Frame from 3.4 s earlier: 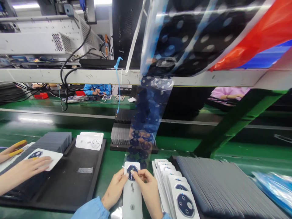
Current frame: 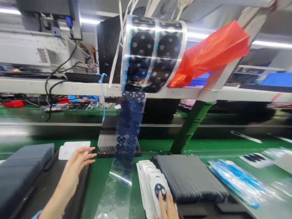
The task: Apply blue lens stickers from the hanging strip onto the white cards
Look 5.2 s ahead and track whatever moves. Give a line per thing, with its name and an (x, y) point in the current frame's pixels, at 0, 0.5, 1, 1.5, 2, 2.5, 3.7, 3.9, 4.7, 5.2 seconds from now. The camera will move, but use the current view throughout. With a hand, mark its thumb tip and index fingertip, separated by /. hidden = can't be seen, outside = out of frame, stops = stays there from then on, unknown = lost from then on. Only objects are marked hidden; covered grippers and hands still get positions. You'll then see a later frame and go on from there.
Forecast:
white phone-shaped card: (72, 152) (77, 152) (84, 155) (104, 186) (104, 189) (103, 187) (118, 197) (118, 197) (117, 197) (115, 198)
round blue lens sticker: hidden hidden hidden hidden (119, 180) (114, 186) (118, 182) (118, 182) stops
left hand: (87, 151)/(88, 149) (77, 157)/(81, 145) (83, 146)/(83, 146) (104, 170)/(108, 169) (105, 172)/(107, 177) (102, 171)/(103, 176) (113, 182)/(113, 183) (114, 183)/(113, 183) (114, 184)/(113, 182) (114, 183)/(111, 184)

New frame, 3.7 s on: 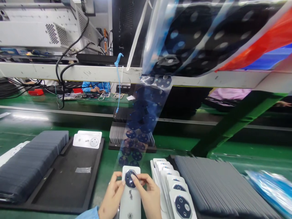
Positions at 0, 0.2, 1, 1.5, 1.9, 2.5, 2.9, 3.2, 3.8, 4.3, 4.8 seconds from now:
left hand: (127, 180)/(126, 178) (127, 180)/(125, 179) (127, 182)/(126, 178) (127, 181)/(124, 180) (126, 181)/(123, 179) (122, 176)/(122, 169) (124, 178)/(123, 170) (123, 177)/(124, 169) (126, 178)/(127, 169) stops

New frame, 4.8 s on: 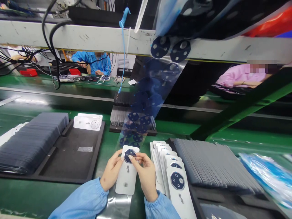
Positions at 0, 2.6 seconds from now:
white phone-shaped card: (128, 170) (172, 187)
round blue lens sticker: (130, 156) (169, 175)
left hand: (127, 157)/(128, 149) (89, 139)/(92, 131)
right hand: (131, 156)/(134, 156) (165, 187)/(184, 184)

